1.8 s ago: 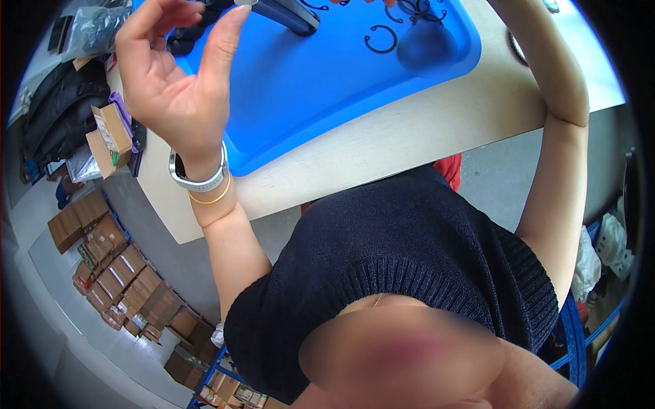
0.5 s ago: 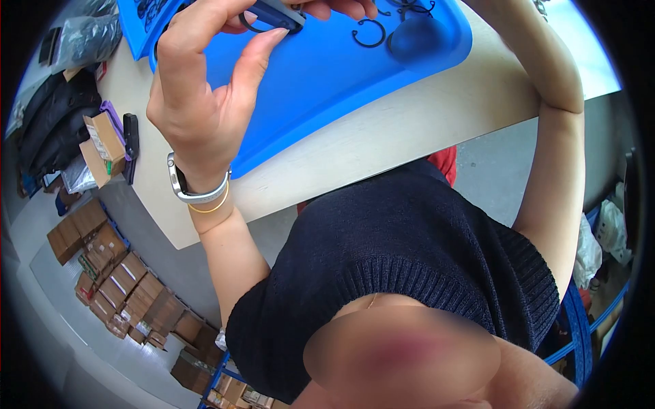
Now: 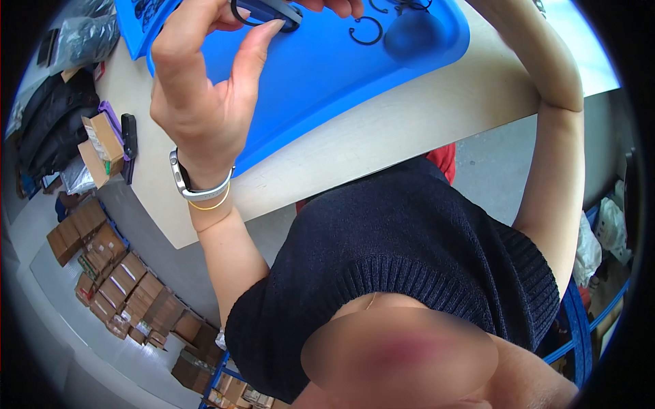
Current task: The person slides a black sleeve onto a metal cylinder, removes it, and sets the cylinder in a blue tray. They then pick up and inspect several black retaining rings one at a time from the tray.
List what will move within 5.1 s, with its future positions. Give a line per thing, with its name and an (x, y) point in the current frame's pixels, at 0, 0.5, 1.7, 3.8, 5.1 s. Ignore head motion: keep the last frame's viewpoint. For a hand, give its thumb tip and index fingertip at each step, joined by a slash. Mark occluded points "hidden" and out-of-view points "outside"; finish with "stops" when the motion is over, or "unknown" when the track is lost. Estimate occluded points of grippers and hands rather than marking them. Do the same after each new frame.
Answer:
black retaining ring: (252, 8) (199, 10) (223, 2) hidden hidden
black retaining ring: hidden hidden hidden (349, 8) (338, 56)
left hand: (270, 21)/outside (226, 15)/outside (246, 7)/outside (219, 1)/outside (312, 36)/(310, 25)
right hand: outside/(297, 8) (395, 39)/(384, 17) (397, 27)/(402, 20) (315, 1)/outside (286, 13)/(291, 6)

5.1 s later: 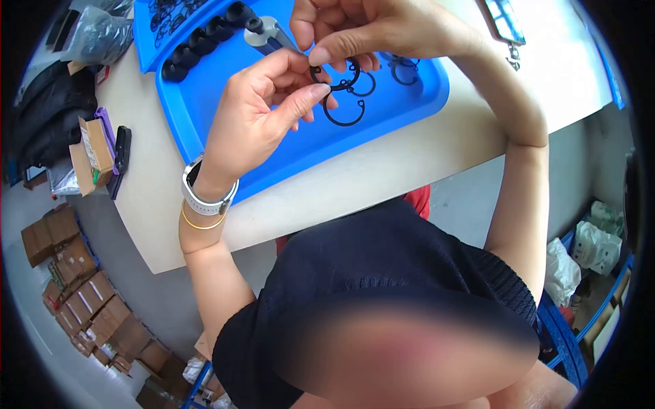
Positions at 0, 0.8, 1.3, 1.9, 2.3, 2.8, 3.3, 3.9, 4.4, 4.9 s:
black retaining ring: (344, 106) (323, 82) (305, 74) (336, 97) (336, 99) (339, 108) (340, 103) (253, 30) (260, 33) hidden
black retaining ring: (336, 69) (331, 54) (326, 46) (374, 86) hidden hidden hidden (366, 74) (355, 83) (354, 82)
left hand: (326, 87)/(323, 77) (297, 74)/(298, 58) (278, 71)/(284, 52) (318, 110)/(321, 108) (319, 112)/(328, 103) (327, 110)/(341, 94) (335, 119)/(346, 92) (260, 41)/outside (260, 49)/outside (267, 45)/outside
right hand: (311, 65)/(312, 58) (327, 52)/(325, 48) (307, 13)/(307, 15) (368, 82)/(358, 71) (356, 95)/(354, 101) (356, 110)/(349, 109) (346, 88)/(341, 98) (375, 98)/(379, 71) (367, 86)/(366, 73) (366, 89)/(366, 78)

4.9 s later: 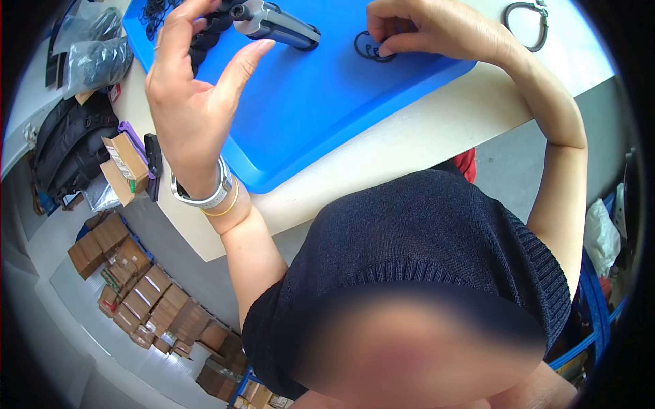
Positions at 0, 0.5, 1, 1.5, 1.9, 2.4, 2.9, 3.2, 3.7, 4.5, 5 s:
black retaining ring: (372, 45) (371, 60) (369, 59) (296, 32) (227, 20) (243, 13) (246, 14) (245, 16) (247, 17) hidden hidden
black retaining ring: hidden hidden hidden hidden hidden hidden hidden hidden hidden (376, 56) (357, 39)
left hand: (261, 28)/outside (350, 68)/(346, 59) (356, 66)/(356, 62) unknown
right hand: (387, 50)/(385, 38) (380, 46)/(369, 53) (394, 56)/(382, 50) unknown

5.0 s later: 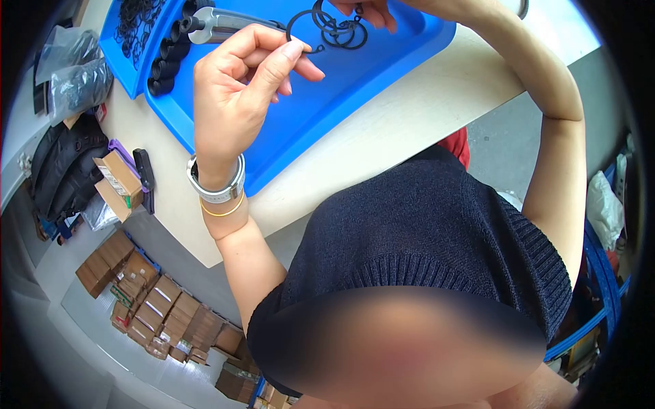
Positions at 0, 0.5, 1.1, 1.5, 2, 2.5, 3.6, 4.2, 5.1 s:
black retaining ring: (307, 32) (304, 20) (268, 38) (196, 38) (195, 36) hidden hidden hidden hidden
black retaining ring: hidden hidden hidden hidden hidden hidden (319, 37) (301, 27) (286, 33)
left hand: (303, 47)/(306, 54) (306, 44)/(294, 22) (282, 55)/(227, 6) (207, 42)/(143, 13) (211, 40)/(159, 8) (213, 49)/(149, 11) (303, 61)/(288, 22) (295, 51)/(273, 3) (297, 56)/outside
right hand: outside (327, 17)/(327, 18) (333, 37)/(323, 33) (338, 43)/(326, 38) (340, 47)/(329, 45) (340, 48)/(331, 43) (328, 16)/(326, 14) (324, 20)/(323, 25) (328, 18)/(315, 20)

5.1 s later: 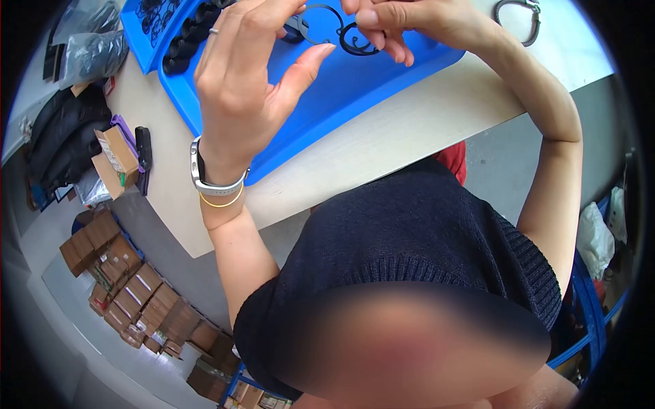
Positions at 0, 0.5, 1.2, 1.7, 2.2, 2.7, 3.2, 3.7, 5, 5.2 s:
black retaining ring: (320, 26) (327, 33) (231, 12) hidden hidden hidden hidden hidden hidden hidden
black retaining ring: hidden hidden hidden (360, 41) (339, 33) (341, 32) (337, 29) (316, 37) (241, 29) (230, 22)
black retaining ring: hidden hidden hidden hidden (372, 40) (381, 38) (389, 36) (386, 36) (372, 39) (371, 39)
left hand: (325, 49)/outside (325, 52)/outside (248, 18)/outside (281, 52)/(250, 7) (318, 53)/(311, 13) (322, 49)/(326, 9) (330, 48)/(332, 5) (314, 65)/outside (261, 40)/outside (254, 32)/outside
right hand: (360, 19)/(346, 19) (356, 34)/(355, 44) (359, 38)/(354, 45) (361, 25)/(348, 25) (354, 9)/outside (380, 50)/(364, 27) (357, 34)/(357, 39) (393, 51)/(380, 20) (389, 44)/(387, 33) (384, 36)/(385, 27)

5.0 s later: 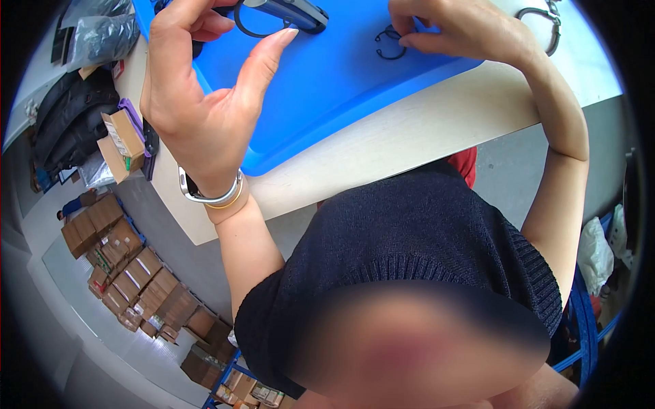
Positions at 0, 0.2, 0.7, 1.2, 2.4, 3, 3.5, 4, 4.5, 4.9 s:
black retaining ring: (262, 15) (250, 7) hidden hidden hidden hidden hidden hidden hidden hidden
black retaining ring: (394, 36) (393, 36) (390, 36) (392, 37) (367, 22) (352, 16) (313, 7) (267, 1) (219, 1) outside
black retaining ring: (390, 45) (390, 45) (390, 45) (390, 45) (390, 45) (390, 45) (390, 45) (382, 57) (373, 7) outside
left hand: (282, 29)/outside (274, 20)/outside (273, 7)/outside (277, 8)/outside (356, 46)/(343, 23) (357, 70)/(349, 28) (300, 104)/(267, 53) (211, 81)/(150, 47) (249, 24)/outside (276, 17)/outside
right hand: (411, 43)/(410, 31) (406, 34)/(408, 25) (405, 36)/(406, 27) (401, 28)/(399, 20) (380, 10)/(377, 3) outside/(380, 8) (410, 44)/(383, 14) (402, 40)/(381, 18) (377, 3)/outside outside

